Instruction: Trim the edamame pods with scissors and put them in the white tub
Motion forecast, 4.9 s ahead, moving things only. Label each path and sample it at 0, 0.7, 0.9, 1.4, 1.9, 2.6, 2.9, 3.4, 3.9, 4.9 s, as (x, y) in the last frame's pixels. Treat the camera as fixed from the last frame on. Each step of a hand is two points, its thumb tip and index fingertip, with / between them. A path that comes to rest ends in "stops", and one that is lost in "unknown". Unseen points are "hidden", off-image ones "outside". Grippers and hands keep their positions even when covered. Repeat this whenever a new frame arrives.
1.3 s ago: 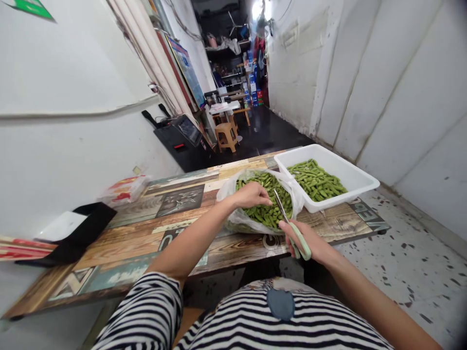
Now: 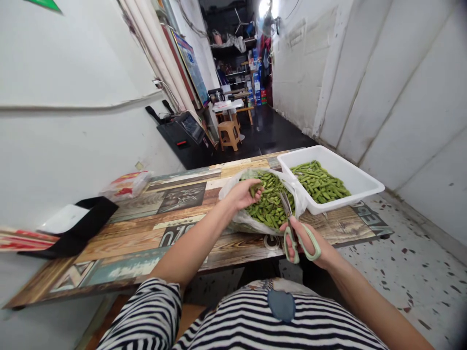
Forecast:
small bunch of edamame pods: (254, 190) (272, 194) (268, 195) (268, 195) (279, 167) hidden hidden hidden hidden hidden
green edamame pod: hidden hidden hidden hidden hidden (258, 192) (270, 195) (277, 198) (271, 196) hidden
left hand: (263, 182)/(261, 185) (279, 198)/(275, 203) (280, 204)/(274, 207) (280, 200)/(277, 200) (294, 169)/(291, 171) (257, 196)/(261, 195) (270, 198)/(270, 197) (280, 197)/(277, 195) (277, 192)/(275, 191) (258, 183)/(260, 183)
right hand: (287, 216)/(281, 228) (287, 219)/(287, 235) (284, 221)/(290, 235) (287, 218)/(279, 230) (287, 221)/(281, 233) (288, 224)/(281, 236) (285, 221)/(282, 234) (280, 220)/(281, 231) (281, 223)/(281, 235) (285, 221)/(280, 232)

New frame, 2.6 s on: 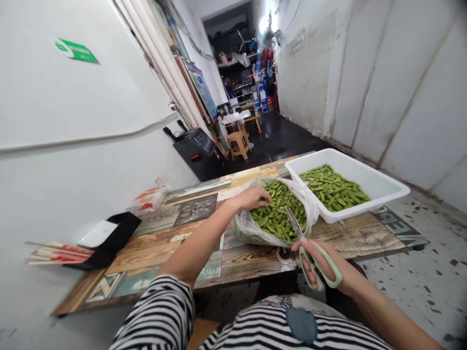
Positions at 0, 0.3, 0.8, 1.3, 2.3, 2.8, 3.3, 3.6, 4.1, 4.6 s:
scissors with pale green handles: (306, 248) (305, 242) (302, 243) (302, 242) (304, 242) (303, 241) (303, 239) (303, 239) (302, 237) (300, 244)
green edamame pod: (267, 201) (279, 204) (285, 208) (279, 205) hidden hidden hidden hidden hidden hidden
small bunch of edamame pods: hidden hidden hidden hidden (261, 189) (271, 201) (279, 208) (276, 200) (277, 202) (266, 206)
left hand: (266, 206)/(270, 204) (278, 207)/(279, 206) (288, 206)/(285, 204) (284, 201)/(283, 200) (266, 193)/(268, 192) (273, 202)/(274, 204) (282, 211)/(278, 217) (284, 200)/(281, 206) (283, 200)/(271, 203) (268, 200)/(263, 203)
right hand: (298, 235)/(293, 248) (295, 232)/(293, 246) (290, 231)/(292, 243) (290, 234)/(292, 248) (295, 232)/(291, 243) (294, 232)/(294, 244) (289, 238)/(299, 252) (291, 233)/(294, 244) (297, 225)/(287, 237) (291, 229)/(288, 247)

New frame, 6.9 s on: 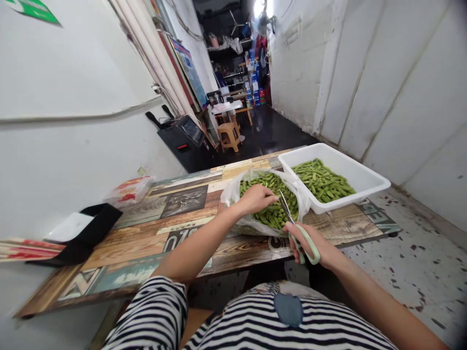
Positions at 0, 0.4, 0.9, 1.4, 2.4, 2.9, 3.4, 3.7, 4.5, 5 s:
small bunch of edamame pods: (276, 197) (275, 200) (276, 200) (277, 204) (277, 205) (277, 197) (278, 204) (290, 163) hidden hidden
green edamame pod: hidden hidden hidden hidden hidden hidden hidden hidden (270, 191) (276, 202)
left hand: (277, 199)/(276, 201) (278, 201)/(273, 206) (279, 197)/(274, 199) (280, 201)/(274, 201) (278, 211)/(275, 215) (277, 199)/(278, 198) (277, 202)/(276, 205) (289, 157)/(291, 165) (273, 194)/(274, 195) (281, 203)/(279, 204)
right hand: (284, 222)/(289, 236) (280, 226)/(289, 238) (288, 216)/(281, 228) (287, 216)/(285, 229) (289, 232)/(300, 249) (295, 222)/(289, 234) (290, 221)/(288, 234) (293, 224)/(289, 236) (296, 221)/(291, 233) (287, 219)/(287, 232)

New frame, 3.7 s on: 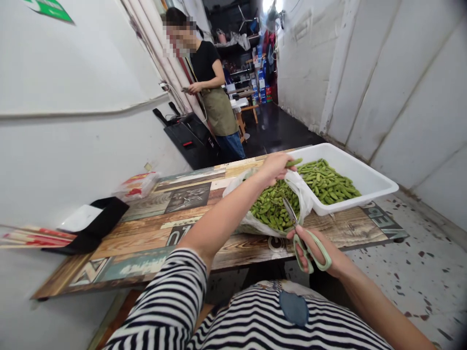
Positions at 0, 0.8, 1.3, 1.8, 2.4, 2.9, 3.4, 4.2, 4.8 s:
green edamame pod: hidden (272, 191) (278, 201) (283, 201) hidden hidden hidden hidden hidden
left hand: (292, 157)/(294, 165) (275, 194)/(276, 195) (282, 203)/(281, 204) (286, 199)/(280, 196) (268, 177)/(269, 176) (270, 189)/(270, 186) (272, 200)/(271, 204) (280, 188)/(279, 189) (283, 200)/(279, 209)
right hand: (294, 225)/(289, 237) (297, 222)/(292, 234) (287, 220)/(288, 233) (292, 218)/(284, 229) (295, 221)/(289, 231) (295, 225)/(290, 235) (288, 221)/(291, 235) (288, 217)/(287, 229) (288, 222)/(293, 237)

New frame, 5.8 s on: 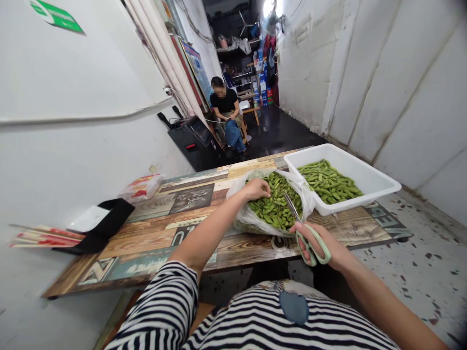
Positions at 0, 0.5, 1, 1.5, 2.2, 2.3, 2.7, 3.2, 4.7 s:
small bunch of edamame pods: (266, 190) (272, 191) (276, 198) (280, 199) (298, 154) hidden hidden hidden hidden
green edamame pod: hidden hidden hidden hidden hidden hidden hidden (273, 199) (258, 185)
left hand: (270, 198)/(269, 195) (276, 192)/(275, 196) (284, 199)/(278, 200) (287, 204)/(283, 199) (303, 163)/(305, 153) (304, 162)/(309, 149) (266, 195)/(262, 193) (278, 200)/(276, 202) (260, 187)/(259, 184)

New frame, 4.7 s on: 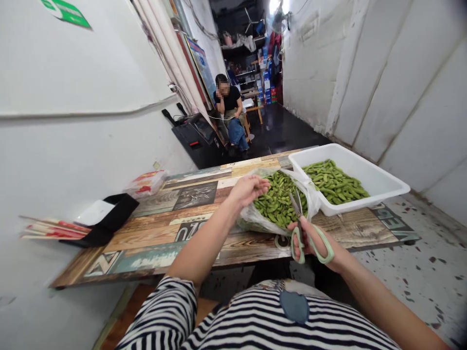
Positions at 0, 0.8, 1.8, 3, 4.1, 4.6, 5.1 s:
scissors with pale green handles: (304, 227) (304, 229) (302, 228) (310, 235) (305, 226) stops
green edamame pod: (263, 184) (278, 188) (284, 195) hidden hidden hidden hidden
green edamame pod: hidden hidden hidden hidden (281, 194) (284, 203) hidden
left hand: (265, 186)/(264, 182) (282, 185)/(283, 187) (286, 195)/(284, 194) (273, 185)/(276, 183) (286, 197)/(283, 197) (286, 201)/(281, 202) (266, 199)/(268, 196)
right hand: (298, 216)/(289, 228) (297, 220)/(290, 230) (296, 219)/(287, 229) (302, 224)/(297, 237) (296, 218)/(294, 231) stops

